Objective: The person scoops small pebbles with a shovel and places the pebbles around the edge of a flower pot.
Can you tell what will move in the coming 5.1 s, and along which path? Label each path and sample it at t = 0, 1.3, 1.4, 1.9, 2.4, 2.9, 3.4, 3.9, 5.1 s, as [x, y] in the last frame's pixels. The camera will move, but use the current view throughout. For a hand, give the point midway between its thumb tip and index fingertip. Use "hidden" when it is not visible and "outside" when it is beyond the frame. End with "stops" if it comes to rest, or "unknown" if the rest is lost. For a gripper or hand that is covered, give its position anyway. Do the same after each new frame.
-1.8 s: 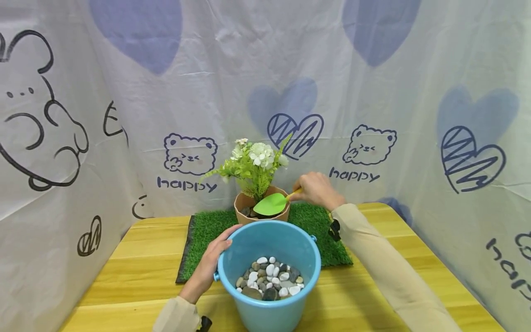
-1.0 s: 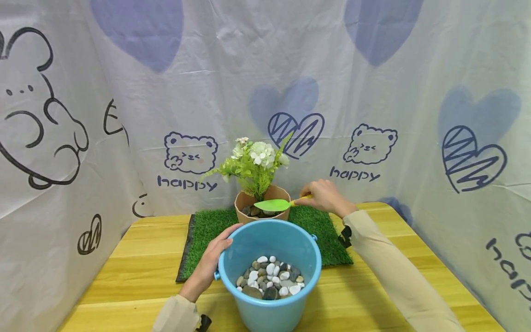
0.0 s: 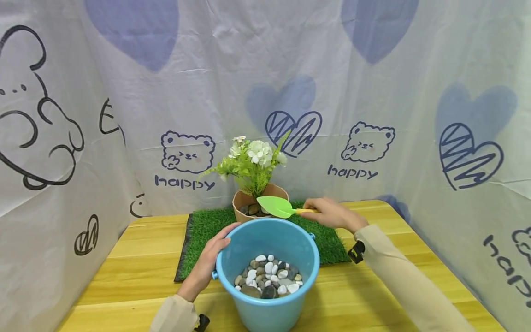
green toy shovel with yellow handle: [284, 208] [275, 219] [274, 224] [272, 239] [273, 247] [278, 249] [283, 259] [284, 263] [278, 256]
right hand: [298, 214] [288, 222] [287, 223] [287, 232] [285, 235] [285, 233] [288, 241] stops

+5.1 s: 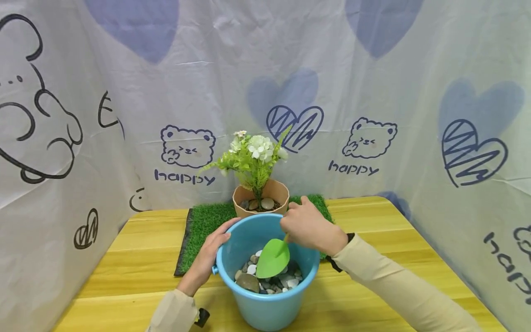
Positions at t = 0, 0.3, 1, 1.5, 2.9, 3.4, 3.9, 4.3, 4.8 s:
green toy shovel with yellow handle: [278, 252] [276, 255] [266, 261] [266, 265] [264, 269] [265, 265] [266, 256] [275, 247] [281, 247]
large brown pebble: [247, 283] [247, 283] [245, 280] [246, 282] [247, 283] [246, 279] [243, 273] [255, 263] [256, 259]
right hand: [285, 237] [282, 240] [270, 245] [269, 248] [270, 253] [271, 248] [275, 242] [283, 234] [289, 234]

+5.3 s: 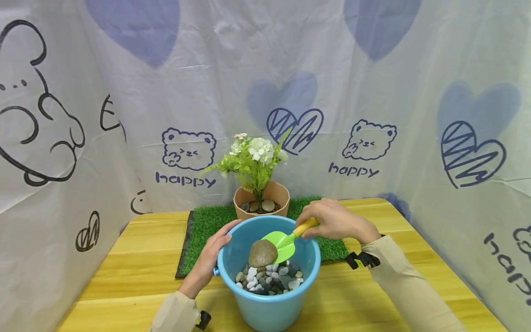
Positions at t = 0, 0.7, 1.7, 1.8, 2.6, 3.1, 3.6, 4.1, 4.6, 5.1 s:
green toy shovel with yellow handle: [285, 243] [284, 240] [285, 234] [285, 232] [287, 214] [288, 199] [284, 196] [279, 196] stops
large brown pebble: [263, 254] [261, 249] [261, 241] [262, 240] [264, 218] [267, 201] [266, 199] [268, 205] stops
right hand: [295, 231] [295, 229] [294, 224] [295, 224] [295, 209] [296, 197] [292, 195] [289, 193] [287, 191] [286, 186]

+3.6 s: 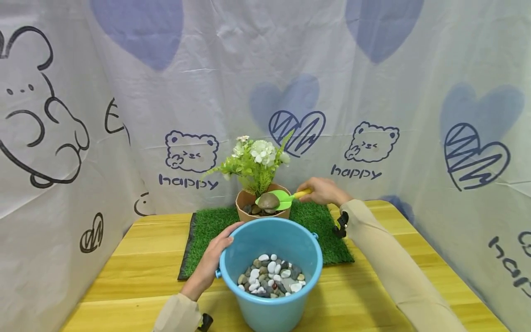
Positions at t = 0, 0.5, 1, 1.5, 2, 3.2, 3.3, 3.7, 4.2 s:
green toy shovel with yellow handle: [286, 198] [281, 198] [281, 199] [282, 195] [280, 189] [281, 196] stops
large brown pebble: [268, 201] [271, 208] [271, 210] [273, 211] [273, 211] hidden hidden hidden hidden
right hand: [294, 197] [291, 195] [289, 194] [288, 188] [288, 180] [292, 191] [291, 192] [292, 194] [293, 201]

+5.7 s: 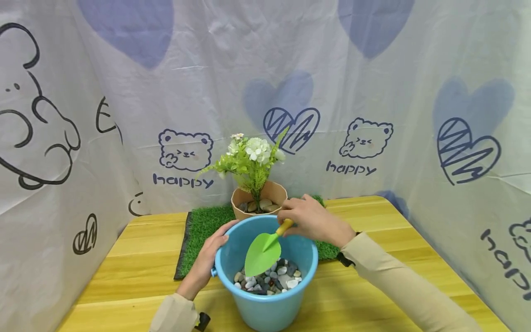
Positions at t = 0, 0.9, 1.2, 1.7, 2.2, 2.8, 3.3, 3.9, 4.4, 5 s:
green toy shovel with yellow handle: [268, 246] [271, 266] [272, 268] [268, 271] [267, 275] [266, 254] [276, 245] [271, 260] [266, 265] [264, 268]
right hand: [280, 229] [278, 246] [277, 248] [274, 251] [274, 256] [278, 236] [282, 230] [278, 243] [271, 247] [271, 250]

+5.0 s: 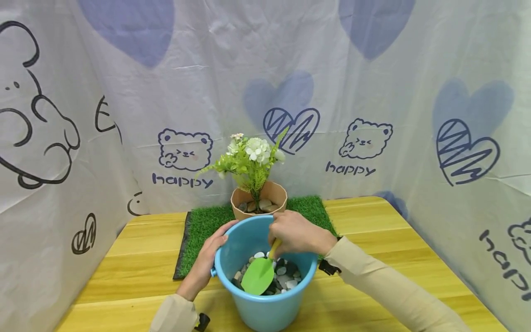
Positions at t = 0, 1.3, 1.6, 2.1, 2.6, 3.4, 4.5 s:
green toy shovel with yellow handle: [263, 268] [261, 260] [262, 255] [263, 252] [269, 244] [272, 235] [289, 200]
large dark gray pebble: hidden [238, 277] [236, 274] [236, 269] [241, 258] [243, 245] [263, 197]
right hand: [271, 250] [269, 244] [269, 238] [271, 235] [278, 230] [281, 223] [297, 197]

